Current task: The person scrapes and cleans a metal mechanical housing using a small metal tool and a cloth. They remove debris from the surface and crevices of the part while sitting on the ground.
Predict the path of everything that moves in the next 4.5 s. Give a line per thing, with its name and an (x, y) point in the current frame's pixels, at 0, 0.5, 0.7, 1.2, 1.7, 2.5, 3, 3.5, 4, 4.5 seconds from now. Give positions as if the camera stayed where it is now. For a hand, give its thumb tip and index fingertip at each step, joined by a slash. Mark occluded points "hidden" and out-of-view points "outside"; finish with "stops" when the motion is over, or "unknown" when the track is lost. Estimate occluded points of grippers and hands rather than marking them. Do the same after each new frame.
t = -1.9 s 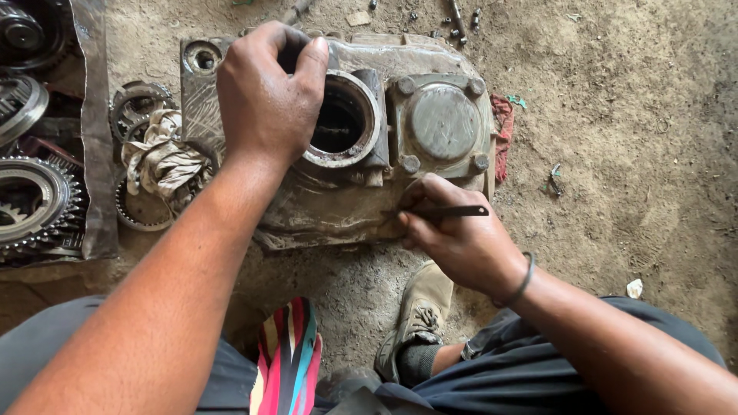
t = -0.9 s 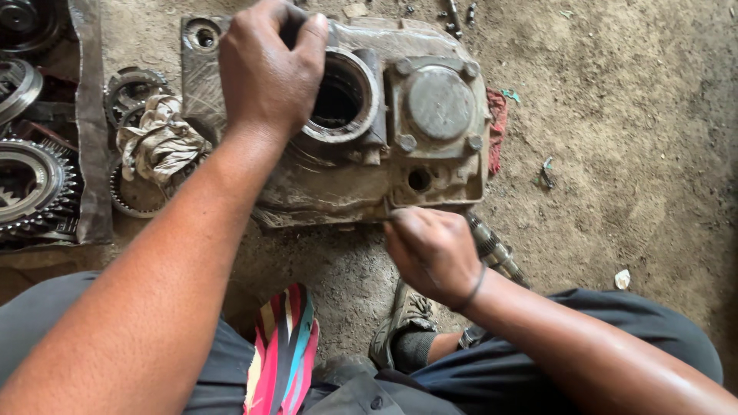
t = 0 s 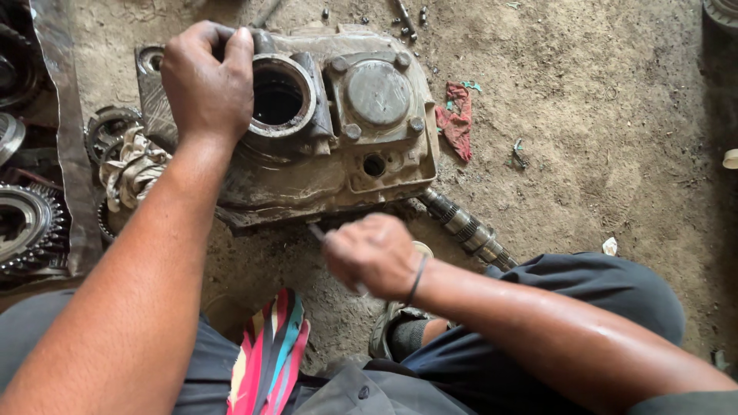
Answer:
thin black metal scraper blade: (332, 247) (362, 211) (363, 214) (364, 221) (366, 229) (378, 214) (370, 226) (379, 204) (352, 228) (380, 209)
left hand: (237, 31)/(244, 52) (234, 35)/(242, 57) (237, 31)/(245, 57) (234, 29)/(247, 71) (231, 27)/(242, 68) (233, 32)/(236, 60) (234, 31)/(229, 57) (228, 32)/(232, 56) (223, 41)/(237, 70) (219, 39)/(236, 70)
right hand: (342, 255)/(348, 255) (339, 206)/(354, 218) (340, 217)/(346, 233) (331, 244)/(332, 249) (330, 208)/(339, 219) (347, 205)/(365, 218) (356, 212)/(369, 213) (346, 207)/(363, 211) (340, 215)/(354, 217) (355, 209)/(365, 214)

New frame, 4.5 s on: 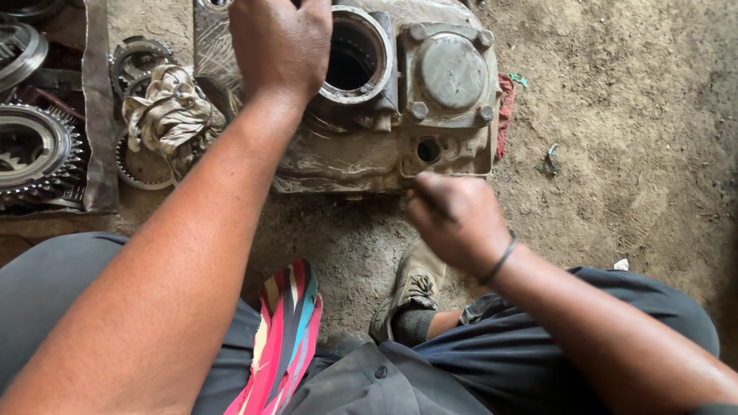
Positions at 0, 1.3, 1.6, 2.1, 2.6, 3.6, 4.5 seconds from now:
thin black metal scraper blade: (434, 201) (411, 218) (416, 210) (421, 208) (406, 216) (411, 209) (398, 189)
right hand: (407, 195)/(415, 203) (397, 198)/(406, 204) (399, 193)/(409, 201) (402, 189)/(416, 198) (392, 192)/(404, 204) (385, 197)/(394, 196) (377, 190)/(390, 196)

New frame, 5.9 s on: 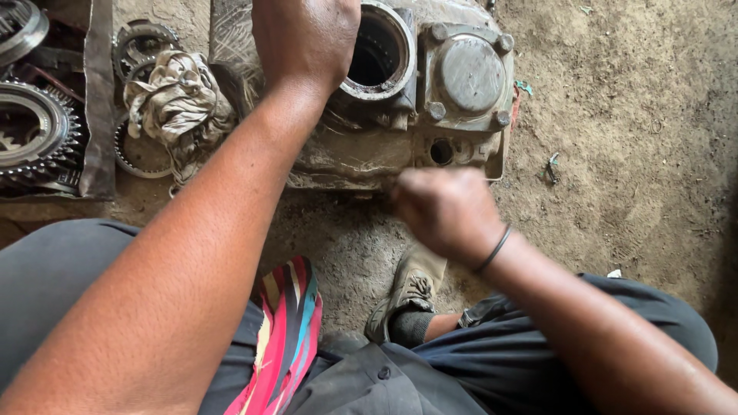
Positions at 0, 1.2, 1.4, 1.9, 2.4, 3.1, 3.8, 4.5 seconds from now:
thin black metal scraper blade: (415, 202) (422, 201) (423, 196) (425, 192) (424, 200) (443, 194) (425, 195) (421, 214)
right hand: (394, 191)/(409, 200) (408, 189)/(421, 203) (410, 195)/(418, 195) (405, 193)/(420, 198) (412, 199)/(426, 199) (408, 189)/(415, 188) (412, 189)/(424, 196) (406, 199)/(416, 201)

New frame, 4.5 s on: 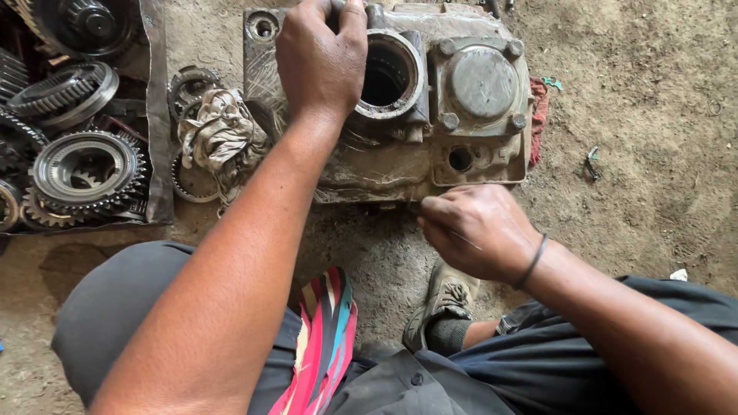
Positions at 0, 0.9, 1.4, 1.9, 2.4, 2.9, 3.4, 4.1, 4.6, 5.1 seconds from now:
thin black metal scraper blade: (445, 228) (456, 210) (462, 194) (468, 202) (499, 200) (486, 219) (499, 201) (489, 205) (552, 158) (515, 180)
left hand: outside/(356, 37) outside/(357, 35) outside/(354, 32) outside/(346, 34) outside/(349, 38) outside/(356, 35) outside/(349, 38) (338, 3)/(342, 36) (476, 153)/(472, 154) (462, 93)/(454, 90)
right hand: (428, 214)/(439, 215) (434, 200)/(442, 202) (430, 196)/(436, 201) (446, 200)/(459, 206) (467, 199)/(472, 203) (460, 197)/(464, 208) (455, 197)/(456, 193) (456, 194)/(463, 202) (484, 168)/(475, 165) (476, 181)/(475, 182)

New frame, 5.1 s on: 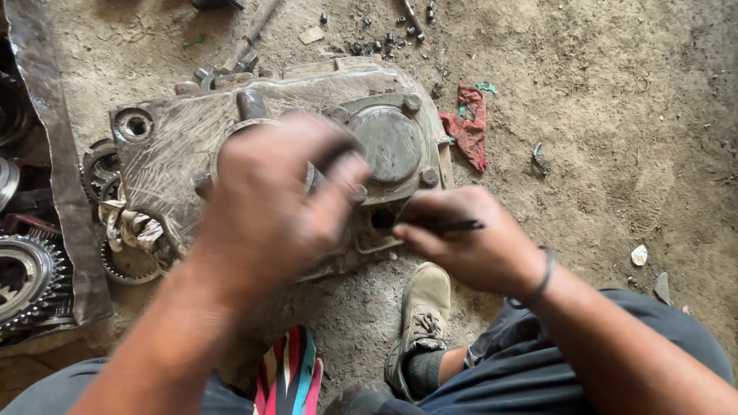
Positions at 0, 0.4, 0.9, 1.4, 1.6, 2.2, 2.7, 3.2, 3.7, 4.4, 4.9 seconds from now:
thin black metal scraper blade: (441, 226) (409, 240) (397, 263) (394, 245) (399, 229) (418, 211) (390, 240) (418, 212) (430, 218) (395, 230) (387, 233)
grey metal gearbox housing: (288, 168) (285, 172) (286, 173) (284, 174) (283, 177) (285, 179) (283, 176) (282, 177) stops
left hand: (351, 166)/(345, 160) (284, 105)/(242, 88) (295, 111)/(246, 93) (292, 107)/(248, 96) (292, 105)/(247, 90) (291, 109)/(244, 90) (285, 106)/(242, 90) (289, 106)/(242, 88) (284, 109)/(238, 85) stops
right hand: (401, 235)/(401, 233) (384, 246)/(397, 243) (374, 264)/(384, 260) (375, 248)/(378, 242) (371, 233)/(380, 231) (380, 210)/(395, 221) (360, 218)/(385, 235) (371, 209)/(385, 228) (389, 206)/(402, 222) (370, 220)/(390, 237) (363, 229)/(379, 237)

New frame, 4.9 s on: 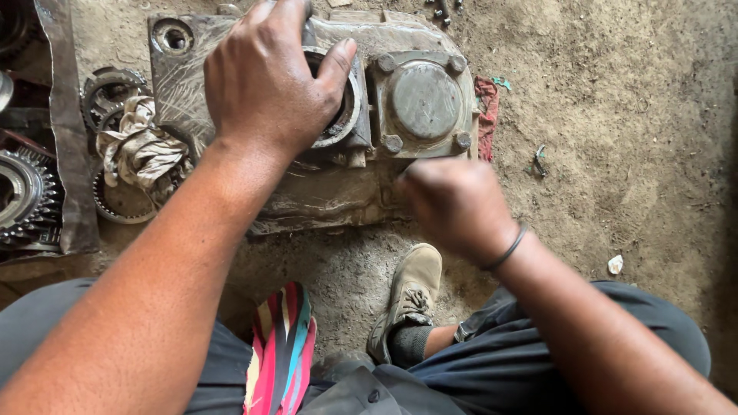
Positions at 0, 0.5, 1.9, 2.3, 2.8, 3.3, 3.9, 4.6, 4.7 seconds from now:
thin black metal scraper blade: (427, 190) (443, 190) (444, 195) (445, 203) (451, 191) (429, 165) (450, 177) stops
left hand: (346, 47)/(307, 10) (349, 45)/(310, 11) (348, 40)/(307, 6) (345, 37)/(306, 5) stops
right hand: (403, 183)/(418, 193) (407, 180)/(420, 192) (405, 188)/(423, 201) (405, 188)/(419, 201) (406, 176)/(417, 187) (394, 158)/(405, 172) (426, 165)/(434, 182) (426, 161)/(424, 172) (420, 164)/(417, 176)

